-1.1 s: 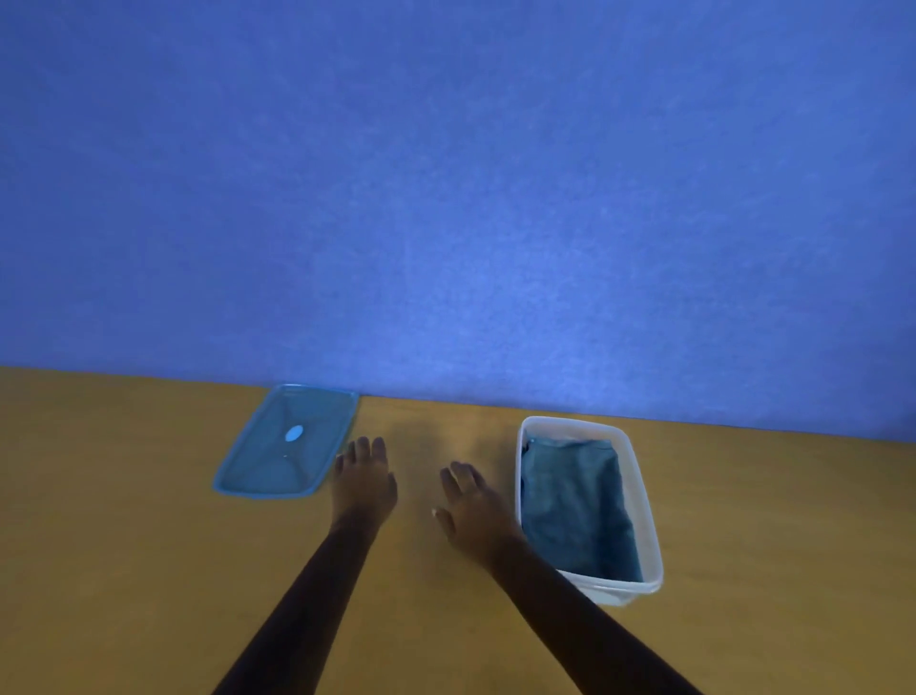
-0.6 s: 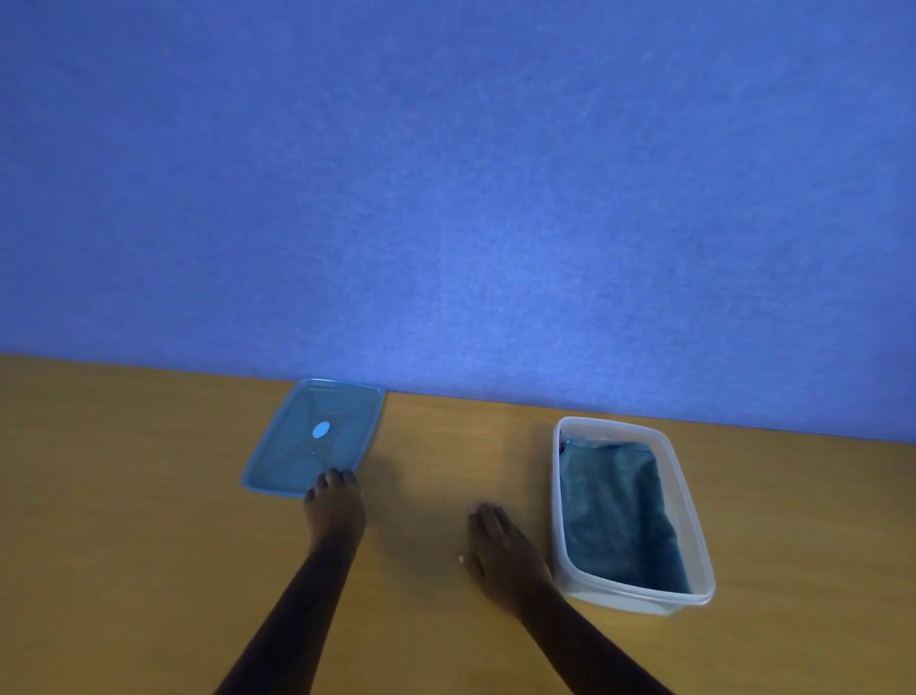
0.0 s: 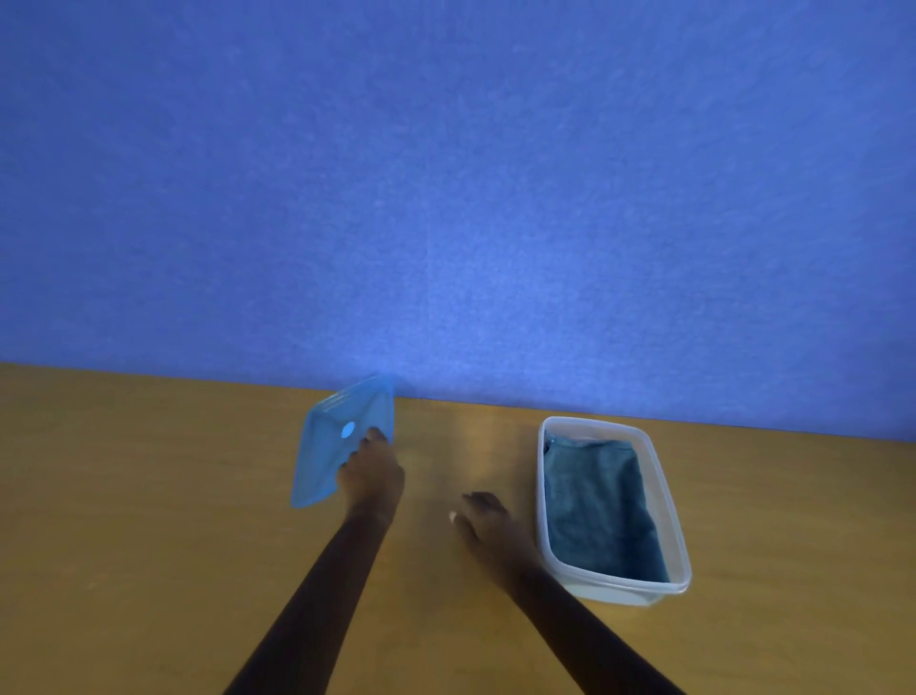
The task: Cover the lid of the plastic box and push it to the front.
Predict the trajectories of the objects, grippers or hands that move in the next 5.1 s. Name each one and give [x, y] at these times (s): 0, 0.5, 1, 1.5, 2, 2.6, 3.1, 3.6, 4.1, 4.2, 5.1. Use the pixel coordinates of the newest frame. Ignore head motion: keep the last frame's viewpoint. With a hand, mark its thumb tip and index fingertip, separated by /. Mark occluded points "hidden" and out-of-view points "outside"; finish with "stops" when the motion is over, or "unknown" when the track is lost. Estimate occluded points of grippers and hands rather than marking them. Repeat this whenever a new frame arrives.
blue plastic lid: [342, 437] [491, 393] [602, 446] [619, 493] [622, 497] [619, 498] [620, 501] [621, 503] [615, 498] [614, 497] [607, 498]
left hand: [376, 449]/[369, 436] [453, 365]/[465, 376] [524, 444]/[535, 467] [554, 501]/[540, 517] [552, 507]/[551, 512] [550, 506]/[537, 502] [570, 524]/[557, 536] [565, 538]/[556, 545] [552, 435]/[553, 445] [553, 426]/[553, 441] [549, 420]/[548, 433]
right hand: [454, 508]/[458, 488] [526, 450]/[515, 454] [650, 469]/[635, 458] [670, 506]/[662, 501] [673, 520]/[669, 521] [668, 526]/[664, 566] [668, 528]/[663, 558] [665, 530]/[663, 565] [662, 456]/[658, 486] [655, 446]/[659, 480] [642, 437]/[653, 460]

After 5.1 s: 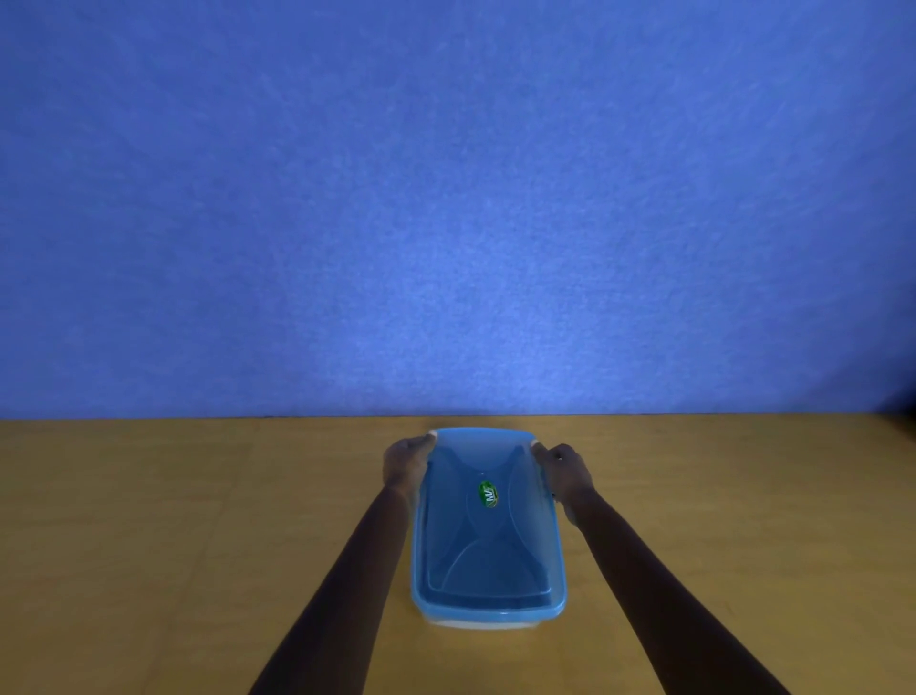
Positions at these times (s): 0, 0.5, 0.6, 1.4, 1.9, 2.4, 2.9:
blue plastic lid: [488, 516] [489, 516] [488, 516] [415, 484] [288, 447] [261, 444] [263, 447]
clear plastic box with a cloth inside: [488, 535] [488, 536] [487, 537] [413, 510] [286, 473] [256, 469] [258, 471]
left hand: [436, 433]/[434, 447] [416, 490]/[458, 499] [414, 499]/[460, 505] [359, 501]/[375, 475] [234, 460]/[254, 439] [210, 456]/[231, 439] [210, 460]/[233, 444]
right hand: [533, 441]/[542, 465] [550, 499]/[527, 506] [554, 519]/[526, 516] [464, 515]/[458, 486] [328, 468]/[331, 443] [295, 467]/[295, 445] [293, 469]/[299, 449]

